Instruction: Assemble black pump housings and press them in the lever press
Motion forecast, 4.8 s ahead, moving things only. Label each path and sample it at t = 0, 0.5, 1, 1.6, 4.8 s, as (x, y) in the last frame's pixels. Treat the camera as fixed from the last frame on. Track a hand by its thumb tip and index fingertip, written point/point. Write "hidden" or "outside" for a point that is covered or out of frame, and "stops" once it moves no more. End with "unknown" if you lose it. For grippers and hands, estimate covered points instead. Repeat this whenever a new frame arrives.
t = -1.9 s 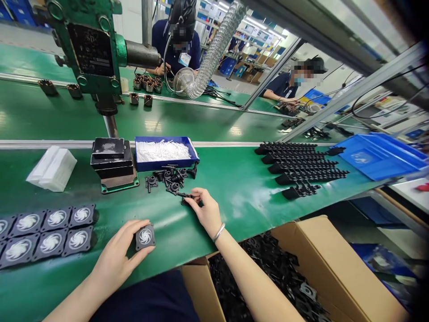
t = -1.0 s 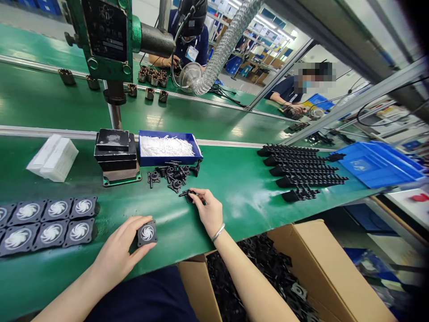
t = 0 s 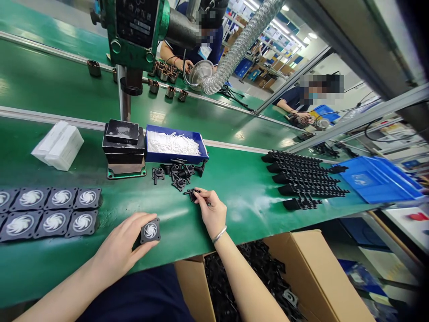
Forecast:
black pump housing with white impeller: (150, 231) (150, 229) (146, 231) (145, 227) (118, 126)
black pump cover with nozzle: (192, 193) (178, 207) (149, 234) (143, 228) (111, 105)
left hand: (153, 239)/(155, 217) (151, 238)/(151, 212) (149, 237)/(147, 209) (148, 238)/(148, 209) (131, 122)/(119, 106)
right hand: (198, 194)/(199, 197) (184, 207)/(182, 203) (148, 240)/(158, 232) (139, 238)/(149, 229) unknown

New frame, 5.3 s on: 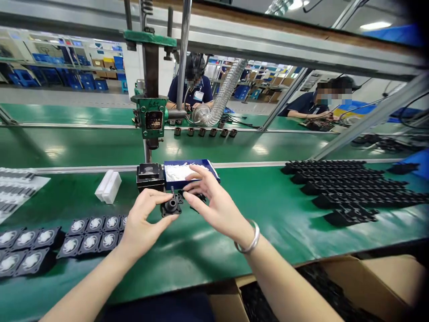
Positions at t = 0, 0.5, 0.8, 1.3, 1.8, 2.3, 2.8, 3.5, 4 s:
black pump housing with white impeller: (170, 208) (207, 225) (301, 217) (346, 215) (336, 223) stops
black pump cover with nozzle: (172, 204) (225, 219) (314, 211) (355, 209) (345, 208) hidden hidden hidden hidden
black pump housing with white impeller: hidden hidden hidden hidden hidden (128, 242) (146, 256) (165, 254) (163, 255)
black pump cover with nozzle: hidden hidden hidden hidden hidden (224, 198) (177, 237) (176, 238) (162, 246)
left hand: (175, 213)/(173, 197) (208, 235)/(202, 210) (212, 249)/(212, 227) (210, 249)/(214, 231) (211, 252)/(219, 236) (135, 244)/(133, 211) (148, 259)/(150, 230) (167, 262)/(159, 231) (166, 261)/(159, 231)
right hand: (186, 196)/(189, 169) (212, 227)/(217, 216) (298, 211)/(307, 210) (347, 210)/(359, 212) (251, 207)/(251, 201) (218, 199)/(218, 197) (189, 241)/(183, 236) (178, 240)/(177, 235) (163, 253)/(161, 246)

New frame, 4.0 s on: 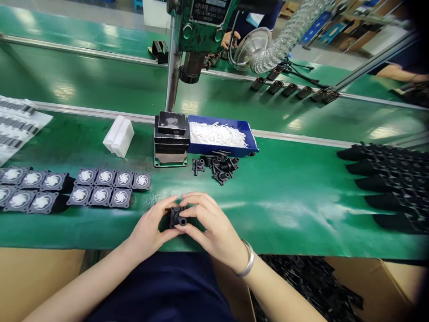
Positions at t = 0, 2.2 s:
black pump housing with white impeller: (176, 218) (171, 114)
black pump cover with nozzle: (180, 218) (174, 103)
left hand: (181, 228)/(176, 198) (183, 112)/(173, 97)

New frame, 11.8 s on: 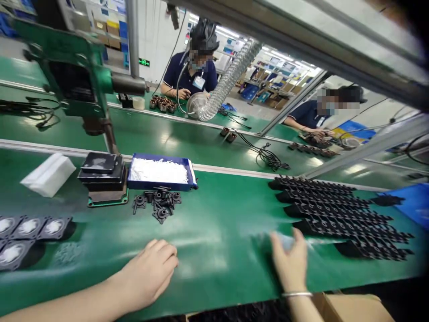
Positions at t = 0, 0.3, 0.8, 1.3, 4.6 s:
black pump housing with white impeller: (55, 227) (55, 227) (74, 241) (98, 263) (83, 174)
black pump cover with nozzle: hidden hidden (171, 232) (136, 254) (84, 167)
left hand: (171, 267)/(174, 271) (160, 281)/(169, 273) (75, 245)/(89, 227) (101, 275)/(103, 243) (92, 176)/(83, 156)

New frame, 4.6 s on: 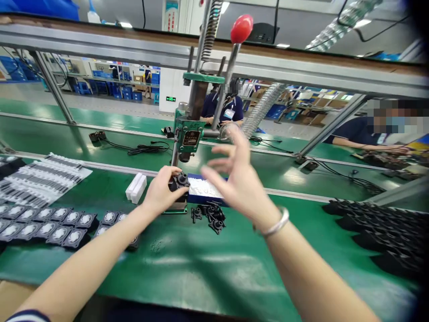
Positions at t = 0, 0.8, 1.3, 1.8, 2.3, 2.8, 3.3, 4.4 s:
black pump housing with white impeller: (177, 185) (303, 246) (315, 247) stops
black pump cover with nozzle: (181, 181) (312, 242) (327, 245) stops
black pump housing with white impeller: hidden (136, 235) (154, 244) (173, 253) (180, 258) (181, 257) (178, 257) (177, 233)
black pump cover with nozzle: hidden hidden (245, 200) (233, 242) (209, 248) (202, 248) (183, 250) (178, 229)
left hand: (186, 187)/(182, 174) (135, 238)/(144, 224) unknown
right hand: (205, 170)/(231, 127) (297, 235)/(321, 234) (239, 199)/(242, 194) (232, 246)/(231, 244) (204, 251)/(217, 262) (202, 250)/(201, 244) (179, 261)/(184, 252) (199, 241)/(201, 230)

